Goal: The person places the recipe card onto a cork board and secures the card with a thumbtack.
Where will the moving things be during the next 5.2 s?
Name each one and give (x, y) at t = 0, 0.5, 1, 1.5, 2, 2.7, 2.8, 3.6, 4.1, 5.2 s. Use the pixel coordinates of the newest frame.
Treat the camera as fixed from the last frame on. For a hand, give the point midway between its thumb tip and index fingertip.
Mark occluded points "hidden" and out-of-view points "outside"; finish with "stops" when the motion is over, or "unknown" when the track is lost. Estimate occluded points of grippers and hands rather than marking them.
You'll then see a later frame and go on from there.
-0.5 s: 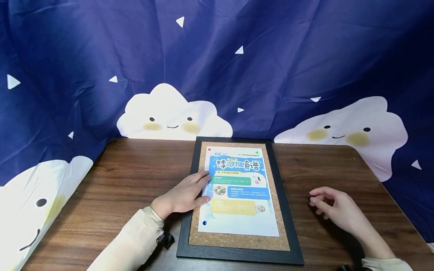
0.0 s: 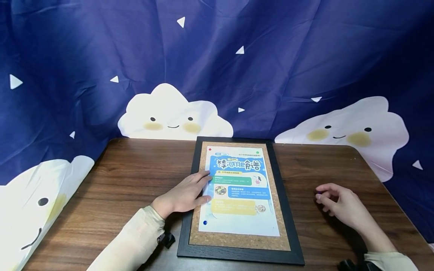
small purple thumbtack: (317, 196) (318, 194) (317, 192) (317, 193) (312, 195) (300, 200) (298, 201) (290, 211) (281, 219) (273, 228)
right hand: (321, 194) (323, 191) (322, 191) (322, 193) (317, 197) (306, 201) (304, 202) (295, 211) (286, 220) (276, 230)

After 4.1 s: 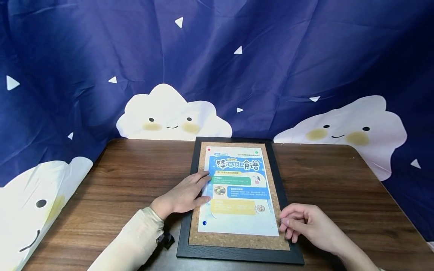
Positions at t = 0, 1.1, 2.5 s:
small purple thumbtack: (281, 219) (272, 228) (271, 228)
right hand: (285, 220) (276, 230) (275, 229)

